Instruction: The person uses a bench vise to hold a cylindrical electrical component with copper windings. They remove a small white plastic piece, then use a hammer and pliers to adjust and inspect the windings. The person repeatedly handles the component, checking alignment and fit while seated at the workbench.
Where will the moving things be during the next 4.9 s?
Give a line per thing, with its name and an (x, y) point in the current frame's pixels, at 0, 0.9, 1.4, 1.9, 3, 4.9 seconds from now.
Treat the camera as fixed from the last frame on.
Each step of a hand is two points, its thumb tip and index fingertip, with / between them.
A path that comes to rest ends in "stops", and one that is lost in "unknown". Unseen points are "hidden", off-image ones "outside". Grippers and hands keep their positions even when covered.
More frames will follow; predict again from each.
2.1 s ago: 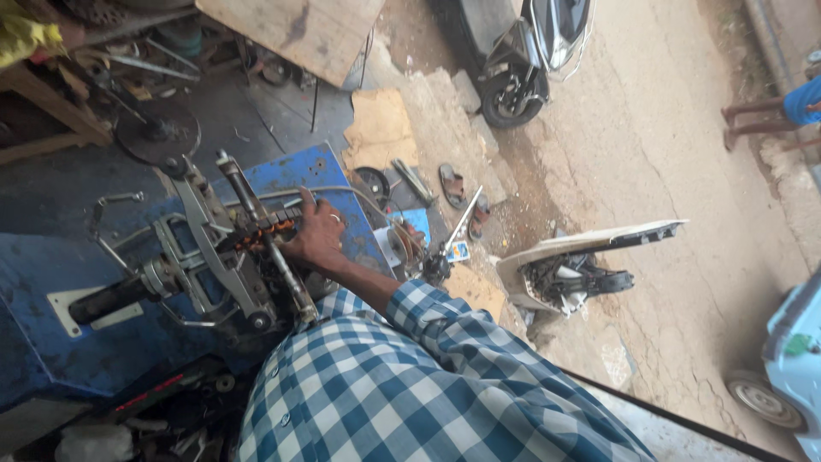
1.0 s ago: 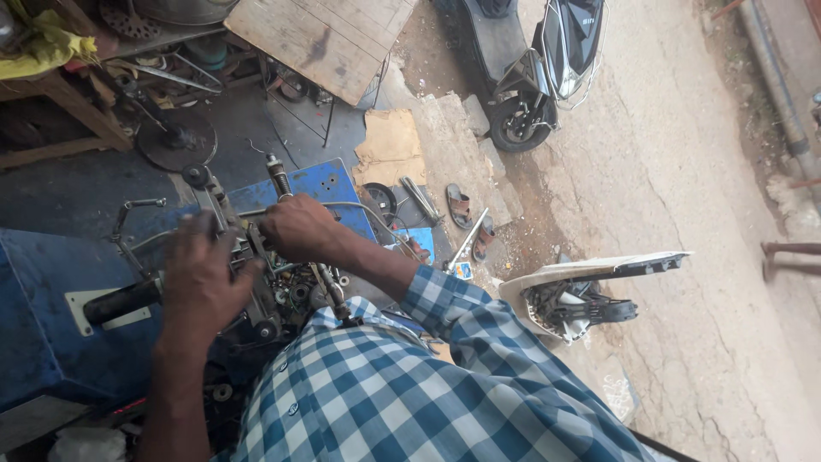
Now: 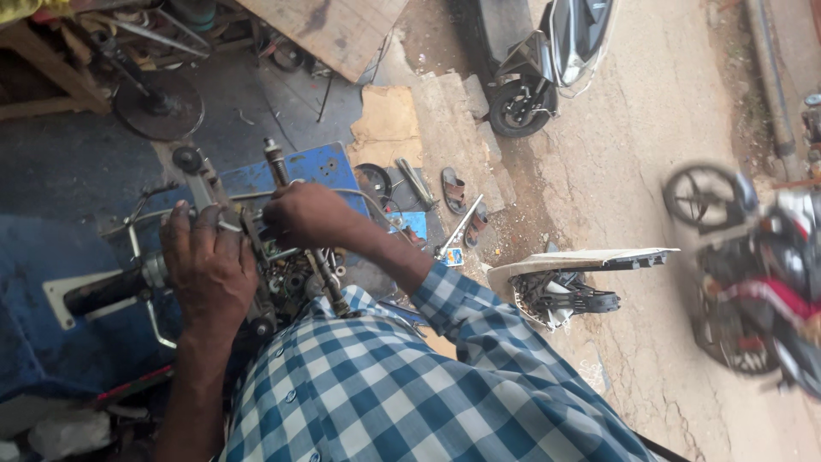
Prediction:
stator with copper windings: (290, 228) (318, 207) (303, 215) (310, 211) (329, 196) (313, 191)
left hand: (248, 241)/(234, 232) (301, 217)/(293, 220) (282, 183)/(270, 184) (299, 242)/(291, 245) (336, 267)/(335, 271) unknown
right hand: (279, 242)/(279, 224) (317, 223)/(302, 200) (303, 226)/(292, 201) (307, 227)/(303, 212) (361, 169)/(330, 178) (341, 135)/(306, 161)

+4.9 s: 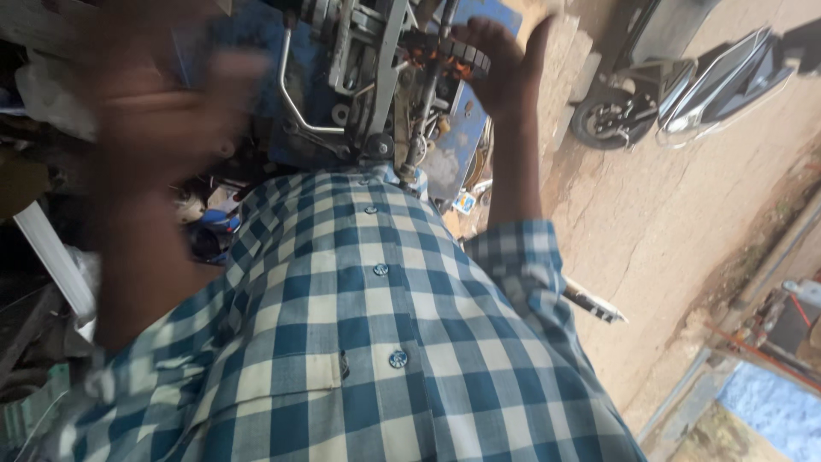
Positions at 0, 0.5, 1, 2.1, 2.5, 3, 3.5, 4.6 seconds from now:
bent metal crank arm of the winding machine: (283, 92) (283, 92) (283, 92) (283, 92) (283, 92) (283, 92) (357, 10) (302, 68)
right hand: (527, 19)/(461, 16) (441, 12)/(408, 31) (441, 16)/(410, 34) (423, 3)/(397, 16) (429, 3)/(400, 24) (426, 1)/(401, 15) outside/(393, 14) (420, 2)/(391, 13)

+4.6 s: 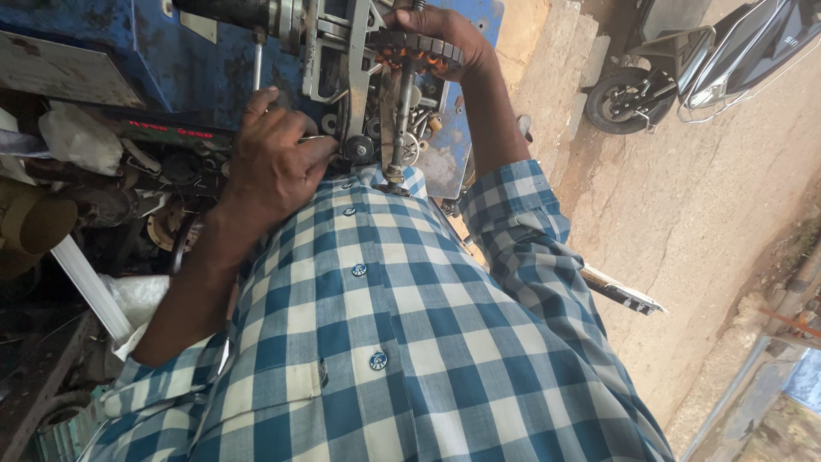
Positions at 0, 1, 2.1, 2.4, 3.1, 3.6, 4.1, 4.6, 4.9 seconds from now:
left hand: (331, 157)/(330, 149) (335, 134)/(334, 132) (324, 151)/(324, 126) (236, 150)/(181, 47) (256, 161)/(255, 151) (244, 141)/(241, 135) (240, 152)/(239, 141) (243, 157)/(251, 147) (231, 151)/(243, 145)
right hand: (398, 9)/(372, 23) (401, 7)/(379, 20) (388, 11)/(367, 27) (388, 17)/(373, 32) (386, 36)/(367, 38) (384, 29)/(373, 39) (388, 21)/(375, 38) stops

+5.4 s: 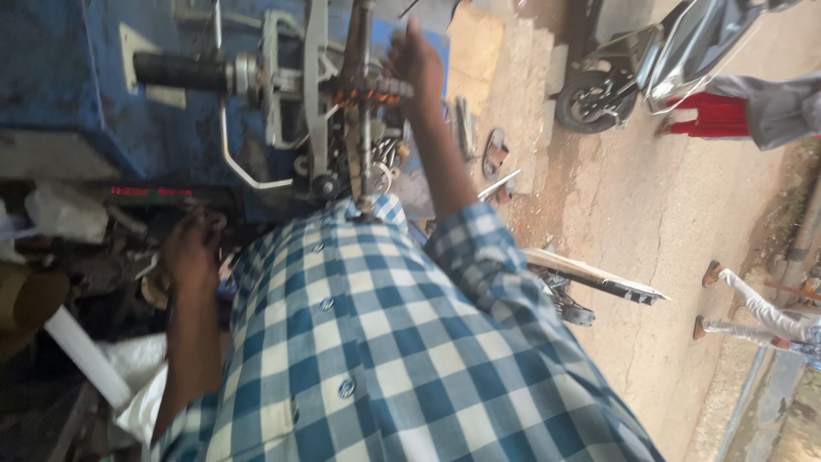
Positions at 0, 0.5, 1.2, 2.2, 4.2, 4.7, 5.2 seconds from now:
stator with copper windings: (369, 91) (370, 100) (376, 108) (399, 112) (402, 105) stops
left hand: (200, 214)/(201, 202) (253, 157)/(250, 136) (318, 108)/(321, 95) (339, 103)/(332, 102) unknown
right hand: (377, 49)/(395, 27) (363, 117)/(399, 76) (366, 152)/(425, 96) (381, 154)/(442, 98) (383, 147)/(407, 100) (408, 108)/(408, 92) (419, 50)/(388, 16)

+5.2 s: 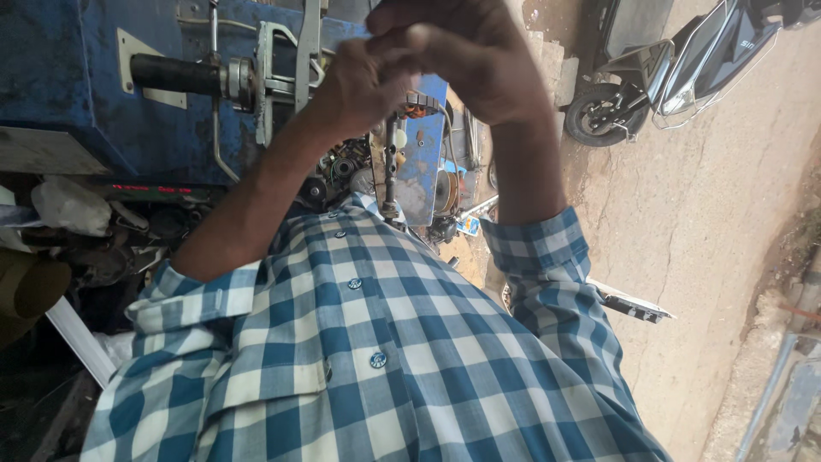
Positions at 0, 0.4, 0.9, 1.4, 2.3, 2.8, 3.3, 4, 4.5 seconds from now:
left hand: (396, 80)/(403, 76) (420, 106)/(433, 76) (407, 100)/(410, 95) (394, 149)/(413, 144) (376, 167)/(383, 158) (293, 116)/(314, 112) (301, 126)/(322, 124) (378, 139)/(376, 131) (372, 132)/(364, 117)
right hand: (421, 47)/(393, 14) (476, 35)/outside (484, 46)/outside (483, 83)/outside (458, 87)/(452, 45) (397, 118)/(412, 114) (406, 127)/(405, 131) (415, 148)/(415, 144) (392, 136)/(391, 130)

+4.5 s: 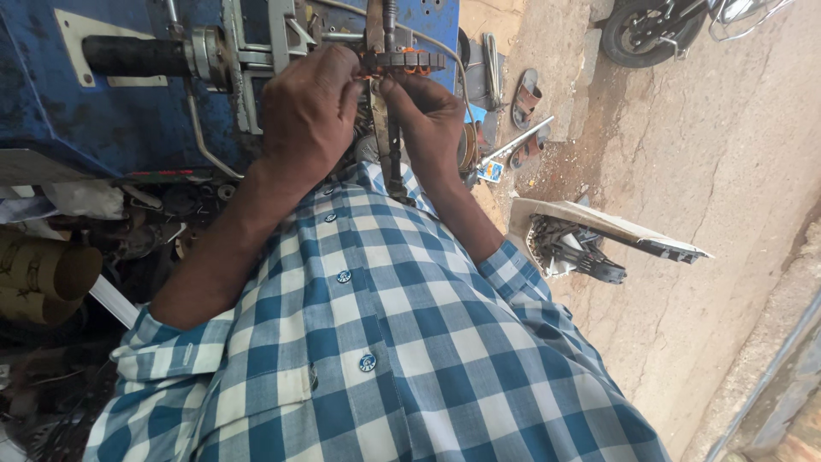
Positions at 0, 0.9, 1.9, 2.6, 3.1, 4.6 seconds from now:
left hand: (364, 88)/(352, 72) (382, 108)/(385, 103) (385, 124)/(384, 117) (370, 113)/(362, 112) (350, 114)/(349, 111) (366, 138)/(370, 129)
right hand: (388, 90)/(388, 81) (410, 80)/(404, 79) (400, 86)/(394, 82) (390, 97)/(391, 93) (388, 87)/(385, 86) (412, 85)/(407, 81)

